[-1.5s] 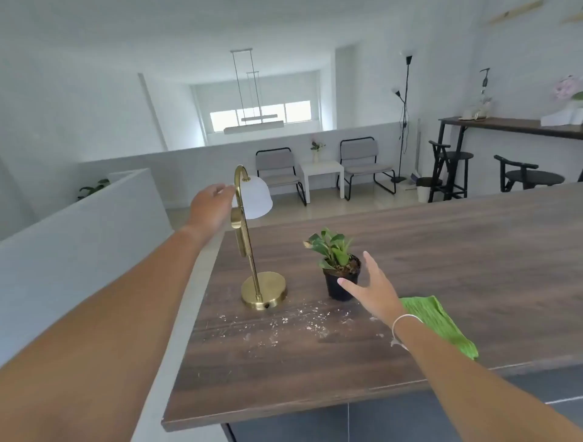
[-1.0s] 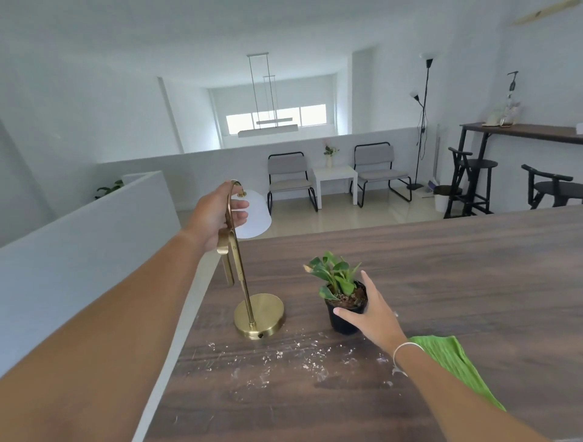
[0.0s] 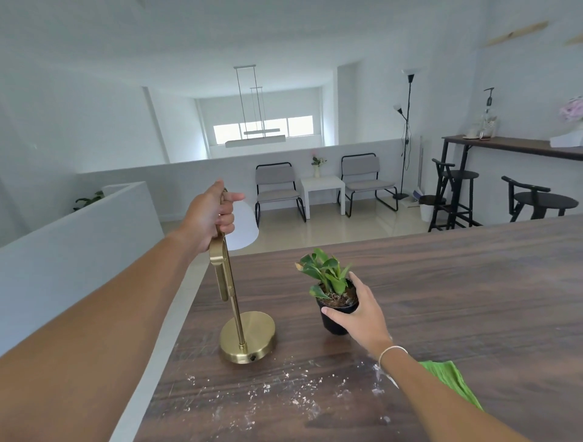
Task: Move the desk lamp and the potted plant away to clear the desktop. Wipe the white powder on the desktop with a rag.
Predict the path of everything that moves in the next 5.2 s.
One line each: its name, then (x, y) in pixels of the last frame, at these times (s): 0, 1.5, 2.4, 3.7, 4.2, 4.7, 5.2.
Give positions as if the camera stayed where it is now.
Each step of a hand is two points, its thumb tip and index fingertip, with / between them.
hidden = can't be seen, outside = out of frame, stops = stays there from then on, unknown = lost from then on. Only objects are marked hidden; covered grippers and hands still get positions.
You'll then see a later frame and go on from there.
brass desk lamp: (229, 273) (249, 229) stops
small plant in black pot: (334, 294) (311, 250) stops
green rag: (452, 381) (452, 381) (452, 381) (360, 341) (389, 341) (405, 355) (458, 360)
left hand: (221, 181)/(242, 197) (246, 171)/(253, 178) (238, 282)/(245, 280) outside/(184, 419) outside/(184, 422) stops
right hand: (322, 309)/(347, 270) (308, 265)/(332, 243) (357, 356)/(370, 321) (346, 348)/(339, 330) (377, 346)/(367, 328) (395, 363)/(382, 340) (449, 369)/(434, 344)

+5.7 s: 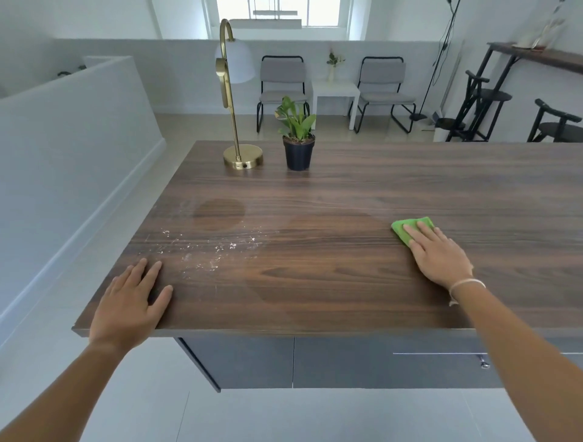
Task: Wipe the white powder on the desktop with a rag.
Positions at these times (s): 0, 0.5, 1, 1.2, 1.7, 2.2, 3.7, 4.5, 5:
green rag: (421, 237) (383, 214) (292, 215) (270, 194) (217, 194) (180, 192) (321, 194) (431, 259) (370, 272)
left hand: (168, 288)/(156, 261) (169, 283)/(158, 257) (166, 281)/(157, 255) (165, 281)/(157, 255) (164, 282)/(156, 252) (162, 280)/(152, 249) (160, 282)/(154, 254) (167, 286)/(156, 260) (167, 289)/(157, 263)
right hand: (412, 239)/(406, 223) (378, 218)/(369, 205) (296, 220)/(283, 209) (263, 197)/(256, 187) (212, 197)/(202, 189) (175, 196)/(164, 190) (315, 196)/(311, 187) (420, 262)/(420, 244) (363, 279)/(359, 256)

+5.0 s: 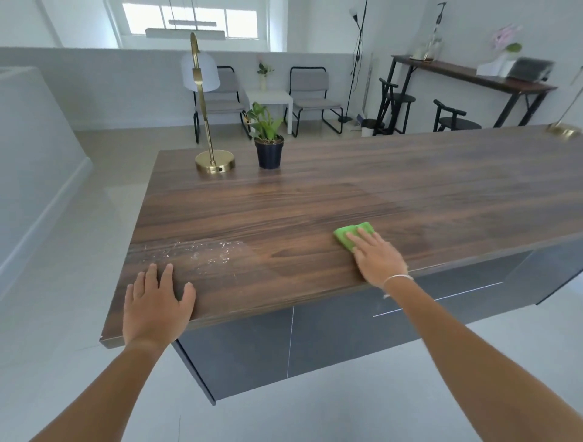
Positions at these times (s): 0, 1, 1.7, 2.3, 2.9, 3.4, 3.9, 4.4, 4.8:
green rag: (360, 241) (300, 255) (277, 249) (252, 265) (183, 254) (148, 254) (154, 261) (245, 236) (207, 253)
left hand: (187, 286)/(168, 267) (203, 272)/(185, 253) (303, 248)/(289, 228) (274, 266)/(265, 245) (207, 245)/(198, 232) (168, 245)/(162, 230) (170, 257)/(166, 242) (267, 232)/(255, 226) (230, 250)/(220, 231)
right hand: (355, 247)/(347, 230) (329, 224)/(325, 212) (345, 239)/(340, 223) (344, 241)/(340, 226) (342, 245)/(337, 231) (343, 240)/(337, 225) stops

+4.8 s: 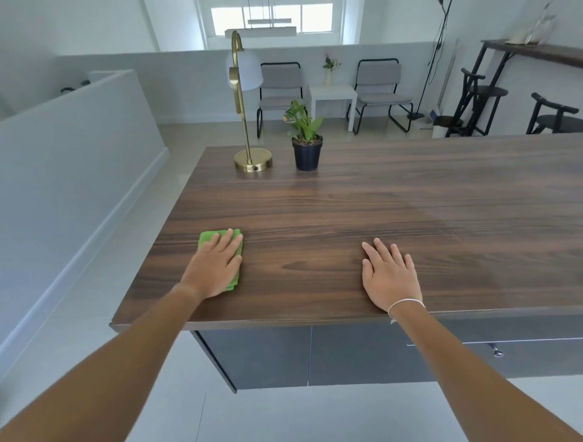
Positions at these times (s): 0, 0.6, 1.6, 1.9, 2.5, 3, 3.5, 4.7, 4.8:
green rag: (221, 254) (268, 280) (407, 255) (460, 242) (426, 220) (298, 198) (358, 204) (476, 268) (472, 273)
left hand: (242, 254)/(239, 233) (280, 278)/(283, 254) (249, 261)/(246, 242) (280, 247)/(276, 228) (269, 235)/(263, 216) (225, 217)/(220, 202) (233, 220)/(226, 205) (248, 265)/(241, 242) (240, 258)/(234, 234)
right hand: (367, 260)/(366, 241) (369, 261)/(367, 243) (383, 258)/(384, 236) (440, 240)/(439, 224) (413, 219)/(417, 200) (284, 196)/(284, 181) (345, 202)/(345, 188) (427, 254)/(433, 234) (406, 246)/(414, 226)

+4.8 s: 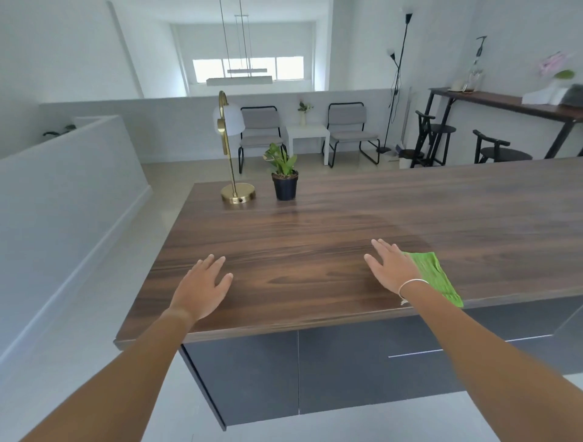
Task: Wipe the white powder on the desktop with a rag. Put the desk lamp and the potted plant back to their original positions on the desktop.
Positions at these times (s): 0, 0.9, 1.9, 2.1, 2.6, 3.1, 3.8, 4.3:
brass desk lamp: (229, 149) (229, 149) (226, 149) (227, 149) (225, 155) (219, 172) (210, 189) (208, 189)
small plant in black pot: (284, 173) (284, 173) (282, 173) (282, 173) (284, 171) (286, 193) (308, 220) (308, 218)
left hand: (229, 274)/(223, 254) (223, 196)/(216, 186) (229, 91)/(230, 98) (226, 92)/(232, 92) (223, 94)/(231, 99) (213, 99)/(225, 106) (201, 109)/(213, 114) (195, 118)/(206, 123)
right hand: (367, 256)/(373, 240) (295, 188)/(303, 174) (276, 183)/(291, 164) (276, 183)/(290, 167) (278, 182)/(292, 166) (281, 206)/(294, 186) (298, 236)/(318, 214) (303, 235)/(325, 208)

